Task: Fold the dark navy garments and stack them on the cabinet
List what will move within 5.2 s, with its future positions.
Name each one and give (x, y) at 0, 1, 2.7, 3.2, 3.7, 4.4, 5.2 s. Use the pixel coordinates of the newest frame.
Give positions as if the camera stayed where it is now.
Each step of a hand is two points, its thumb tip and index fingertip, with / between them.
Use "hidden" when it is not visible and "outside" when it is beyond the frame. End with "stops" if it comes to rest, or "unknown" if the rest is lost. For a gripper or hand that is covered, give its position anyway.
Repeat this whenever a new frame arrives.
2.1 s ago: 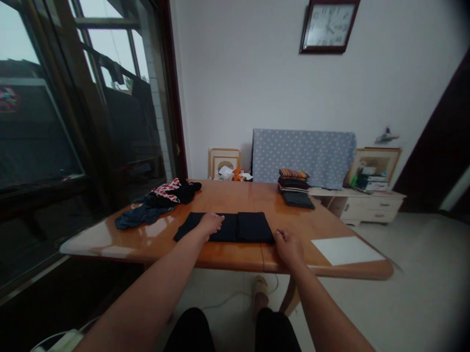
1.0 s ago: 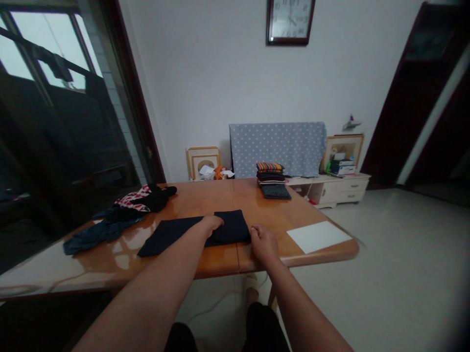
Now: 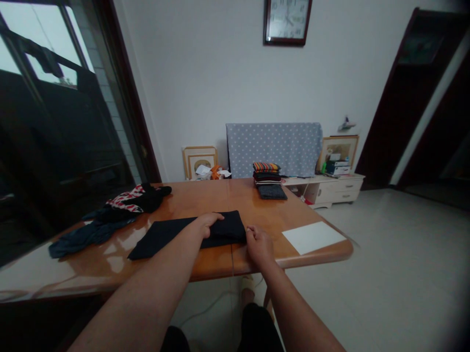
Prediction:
dark navy garment: (213, 233) (219, 233) (194, 236) (195, 234) (200, 233) (213, 231) (214, 231)

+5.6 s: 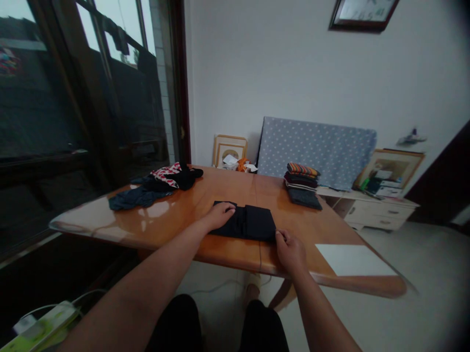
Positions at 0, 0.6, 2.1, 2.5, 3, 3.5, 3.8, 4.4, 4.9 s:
dark navy garment: (243, 222) (239, 221) (234, 222) (234, 222) (235, 222) (242, 222) (243, 221) (242, 219) (230, 218)
left hand: (234, 212)/(236, 211) (216, 203)/(217, 202) (217, 206)/(219, 203) (219, 207)/(221, 204) (227, 213)/(226, 206) (230, 215)/(232, 211) (234, 224)/(239, 220) (233, 227)/(238, 223) (230, 226)/(232, 223)
right hand: (279, 233)/(275, 232) (274, 224)/(272, 225) (234, 204)/(234, 202) (236, 202)/(236, 199) (246, 205)/(245, 204) (267, 220)/(275, 228) (267, 224)/(272, 226) (263, 215)/(262, 215) (229, 208)/(231, 203)

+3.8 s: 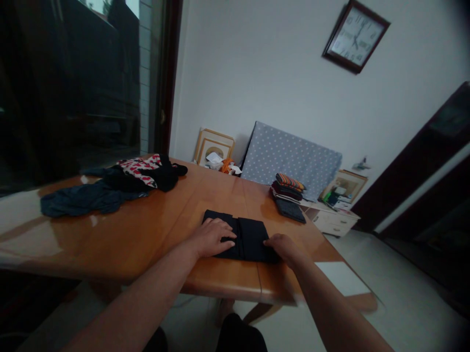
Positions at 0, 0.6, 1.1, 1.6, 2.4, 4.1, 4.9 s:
dark navy garment: (240, 239) (240, 238) (228, 236) (215, 237) (220, 235) (221, 253) (221, 254)
left hand: (233, 244)/(237, 239) (232, 249)/(236, 242) (227, 247)/(229, 242) (203, 213)/(204, 218) (211, 220)/(205, 210) (192, 249)/(185, 258) (189, 250)/(182, 261)
right hand: (265, 242)/(271, 245) (263, 233)/(262, 232) (228, 225)/(229, 218) (216, 225)/(221, 214) (234, 258)/(244, 241) (263, 263)/(259, 261) (250, 255)/(253, 254)

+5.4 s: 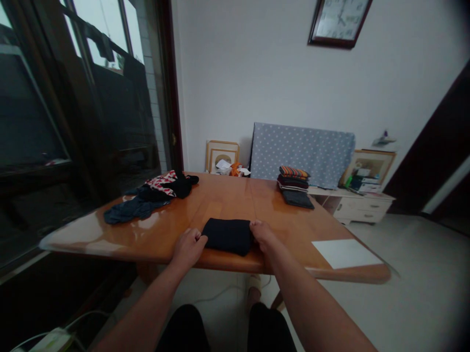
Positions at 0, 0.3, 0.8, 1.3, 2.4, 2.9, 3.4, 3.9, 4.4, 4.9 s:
dark navy garment: (227, 236) (228, 235) (229, 236) (228, 235) (227, 233) (226, 234) (226, 235) (231, 230) (240, 230) (241, 230)
left hand: (203, 237)/(198, 243) (207, 232)/(200, 241) (210, 240)/(215, 230) (213, 233)/(218, 230) (213, 216)/(218, 212) (205, 233)/(212, 226) (203, 244)/(209, 237) (211, 241)/(216, 235) (235, 245)/(234, 233) (240, 230)/(241, 227)
right hand: (249, 226)/(250, 229) (248, 229)/(250, 232) (242, 246)/(241, 240) (240, 245)/(240, 238) (243, 222)/(241, 217) (241, 243)/(237, 236) (238, 253)/(236, 242) (250, 246)/(245, 239) (270, 241)/(265, 238) (267, 233)/(264, 233)

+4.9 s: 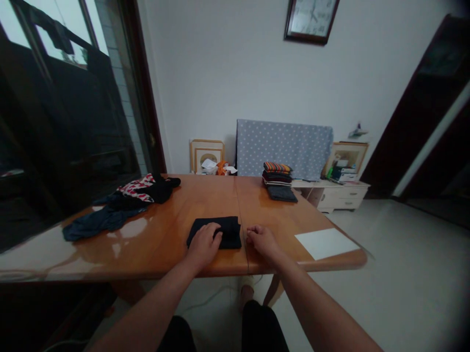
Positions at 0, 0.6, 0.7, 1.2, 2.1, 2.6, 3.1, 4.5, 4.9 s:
dark navy garment: (223, 233) (220, 233) (219, 233) (217, 228) (214, 229) (214, 229) (214, 229) (216, 237) (216, 237)
left hand: (220, 233)/(221, 230) (215, 230)/(216, 225) (215, 230)/(216, 225) (223, 242)/(227, 237) (226, 244)/(230, 244) (224, 246)/(230, 242) (177, 230)/(180, 228) (189, 239)/(191, 233) (189, 245)/(190, 231)
right hand: (249, 233)/(246, 234) (239, 229)/(239, 227) (238, 225)/(240, 224) (236, 218)/(235, 218) (245, 218)/(245, 217) (227, 230)/(228, 220) (227, 232)/(231, 220) (231, 236)/(232, 223) (232, 237)/(232, 224)

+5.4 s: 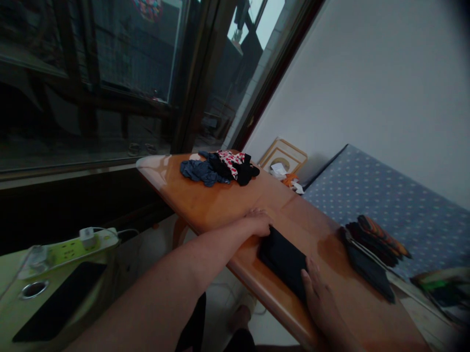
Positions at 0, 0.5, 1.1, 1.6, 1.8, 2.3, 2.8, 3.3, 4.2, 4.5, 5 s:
dark navy garment: (283, 260) (283, 261) (285, 260) (288, 264) (290, 264) (315, 275) stops
left hand: (267, 234)/(272, 231) (266, 226)/(265, 227) (270, 232)/(269, 233) (288, 233)/(269, 236) (281, 248)/(265, 250) (306, 245)/(298, 243) (295, 252)/(289, 242) (297, 260)/(288, 242) (296, 266)/(288, 240) (295, 265)/(286, 239) (286, 253)/(273, 232)
right hand: (306, 278)/(307, 260) (306, 278)/(307, 261) (306, 278)/(306, 261) (305, 276)/(308, 260) (305, 275)/(307, 260) (306, 273)/(308, 259) (318, 274)/(314, 260) (305, 292)/(306, 266) (298, 256)/(303, 248) stops

